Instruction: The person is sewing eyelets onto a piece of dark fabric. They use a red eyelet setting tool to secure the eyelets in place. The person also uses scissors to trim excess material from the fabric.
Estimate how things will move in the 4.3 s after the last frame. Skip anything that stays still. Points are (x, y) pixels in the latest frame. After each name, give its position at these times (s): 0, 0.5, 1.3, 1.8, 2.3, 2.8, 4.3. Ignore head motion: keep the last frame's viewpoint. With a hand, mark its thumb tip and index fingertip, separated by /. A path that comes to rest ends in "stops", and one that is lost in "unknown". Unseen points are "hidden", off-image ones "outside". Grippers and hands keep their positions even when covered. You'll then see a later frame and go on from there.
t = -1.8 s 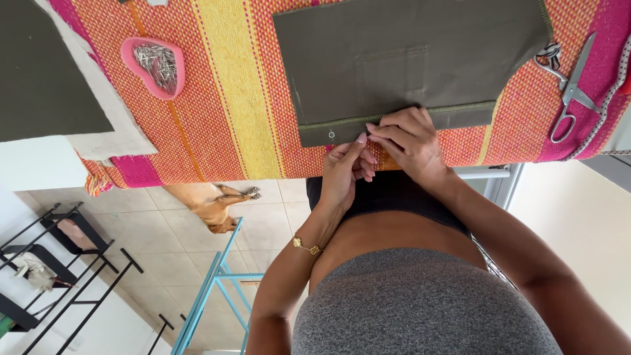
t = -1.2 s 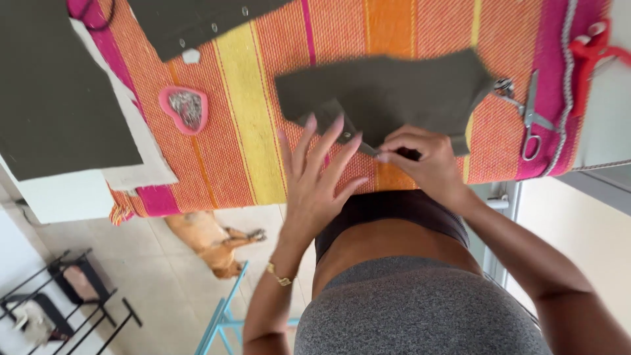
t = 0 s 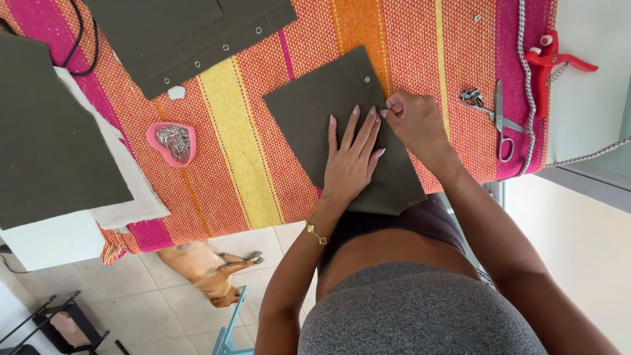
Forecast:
dark olive fabric panel with pocket: (343, 133) (343, 131) (345, 129) (341, 129) (337, 123) stops
metal scissors with ribbon on handle: (498, 119) (498, 119) (498, 119) (460, 117) (412, 114) (409, 126) (408, 114)
left hand: (384, 146)/(381, 115) (383, 145)/(384, 115) (371, 142)/(385, 116) (370, 140)/(385, 116) (363, 133)/(378, 115) (364, 134)/(379, 115) (360, 138)/(380, 114)
right hand: (385, 113)/(389, 107) (386, 112)/(396, 105) (478, 112)/(502, 101) (459, 121)/(447, 111) (406, 121)/(413, 111) (408, 122)/(421, 127) (414, 110)/(403, 113)

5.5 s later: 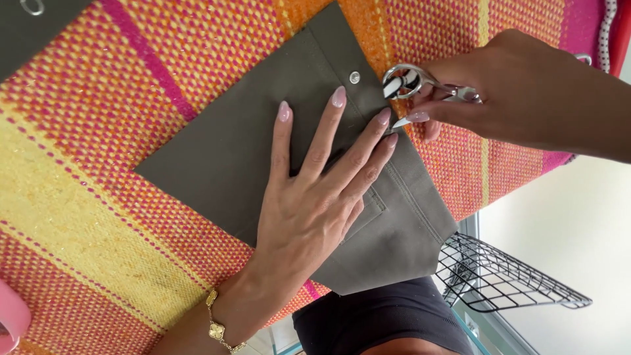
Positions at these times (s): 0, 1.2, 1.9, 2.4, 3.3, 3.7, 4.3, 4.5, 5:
dark olive fabric panel with pocket: (308, 158) (312, 155) (314, 156) (315, 155) stops
metal scissors with ribbon on handle: (434, 99) (430, 102) (424, 103) (421, 98) (436, 112) (427, 118) (423, 126) (434, 119) (432, 134)
left hand: (352, 179)/(396, 134) (366, 168)/(383, 140) (359, 167)/(384, 131) (354, 169)/(384, 134) (353, 169)/(384, 131) (348, 165)/(383, 130) (359, 166)/(389, 136) (357, 164)/(389, 135) (372, 164)/(387, 131)
right hand: (418, 116)/(421, 118) (409, 119)/(425, 124) (402, 123)/(424, 119) (401, 116)/(427, 127) (416, 132)/(448, 130) (417, 134)/(434, 116) (411, 135)/(438, 130) (419, 137)/(440, 132) (418, 156)/(426, 150)

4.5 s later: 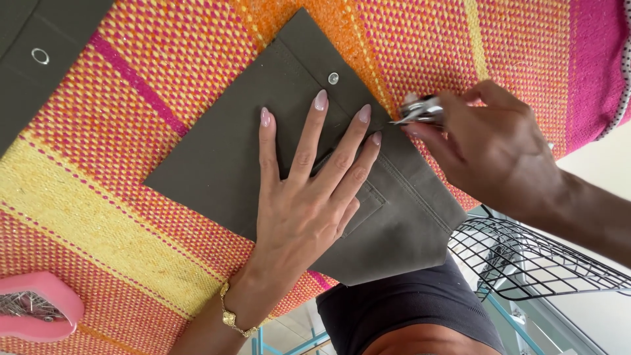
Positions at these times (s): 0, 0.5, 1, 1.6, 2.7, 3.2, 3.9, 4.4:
metal scissors with ribbon on handle: (429, 111) (427, 127) (408, 136) (410, 132) (420, 125) (416, 130) (432, 127) (425, 120)
left hand: (346, 164)/(376, 134) (363, 163)/(374, 130) (365, 164)/(376, 135) (362, 167)/(377, 136) (364, 173)/(379, 137) (361, 176)/(379, 137) stops
right hand: (415, 131)/(437, 123) (415, 151)/(422, 144) (408, 153)/(423, 157) (411, 148)/(423, 152) (406, 144)/(411, 143) (405, 147)/(416, 145) (431, 127)/(428, 111) (431, 103)/(433, 106)

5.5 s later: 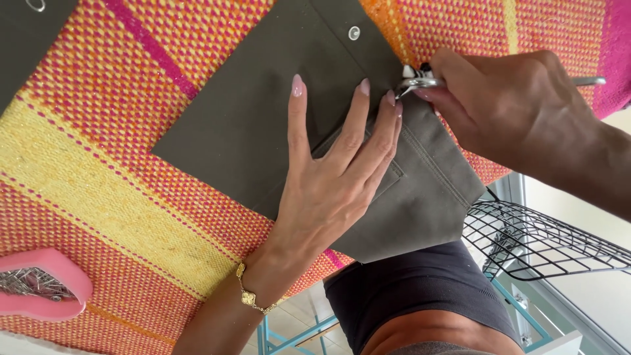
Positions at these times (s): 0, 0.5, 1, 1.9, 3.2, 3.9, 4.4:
dark olive fabric panel with pocket: (323, 126) (326, 127) (324, 125) (325, 127) (327, 124) (328, 122) (391, 156)
metal scissors with ribbon on handle: (429, 82) (430, 77) (441, 76) (449, 66) (434, 68) (427, 61) (565, 7)
left hand: (384, 132)/(395, 103) (379, 140)/(396, 105) (374, 137)/(397, 105) (371, 145)/(397, 107) (374, 167)/(396, 104) (370, 165)/(394, 101) (300, 57)/outside
right hand: (427, 93)/(455, 86) (426, 93)/(458, 89) (432, 94)/(455, 79) (426, 82)/(447, 70) (427, 85)/(455, 83) (420, 88)/(449, 72) (516, 53)/outside

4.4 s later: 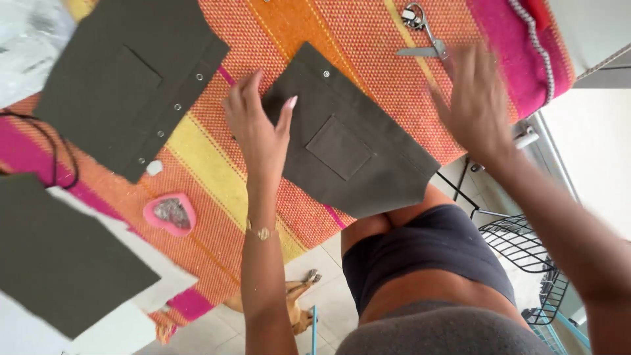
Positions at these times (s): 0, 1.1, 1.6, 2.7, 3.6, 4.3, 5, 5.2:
dark olive fabric panel with pocket: (345, 141) (354, 151) (343, 144) (335, 150) (337, 144) (339, 143) (335, 141) (334, 142)
small silver eyelet: hidden (276, 4) hidden (268, 4) hidden (351, 16) (322, 83) (314, 101)
left hand: (293, 95)/(261, 71) (282, 189)/(268, 185) (319, 148)/(296, 129) (299, 139)/(303, 133) stops
right hand: (423, 83)/(455, 49) (375, 60)/(375, 53) (342, 81)/(335, 70) (274, 9)/outside (316, 113)/(319, 108) (353, 13)/(351, 15) (303, 133)/(305, 129) (300, 132)/(302, 130)

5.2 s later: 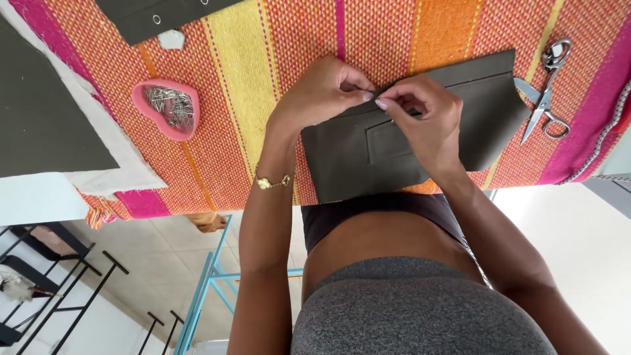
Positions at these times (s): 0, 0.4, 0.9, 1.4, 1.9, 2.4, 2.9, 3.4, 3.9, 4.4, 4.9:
dark olive fabric panel with pocket: (406, 128) (406, 126) (407, 126) (407, 127) (408, 126) (410, 126) (406, 132) (387, 133) (385, 133) (393, 136) (373, 129)
red eyelet setting pliers: (625, 116) (625, 116) (625, 116) (625, 116) (625, 116) (625, 116) (625, 116) outside outside (438, 88) (437, 96)
small silver eyelet: (415, 72) (377, 99) (375, 101) (376, 101) (377, 101) (367, 100) (367, 100) (367, 100) (367, 100) (362, 98) (373, 79)
left hand: (372, 98)/(377, 98) (372, 97)/(378, 95) (369, 93)/(377, 95) (369, 95)/(378, 94) (367, 95)/(375, 89) (367, 96)/(374, 91) (345, 112)/(341, 104) (305, 163)/(293, 169) (341, 208)/(333, 181) (366, 193)/(373, 179) (326, 172)/(321, 152)
right hand: (379, 97)/(385, 99) (380, 95)/(386, 92) (373, 100)/(377, 94) (375, 99)/(376, 93) (376, 102)/(387, 95) (406, 92)/(414, 87) outside outside outside (450, 88)/(439, 48) (450, 96)/(450, 84)

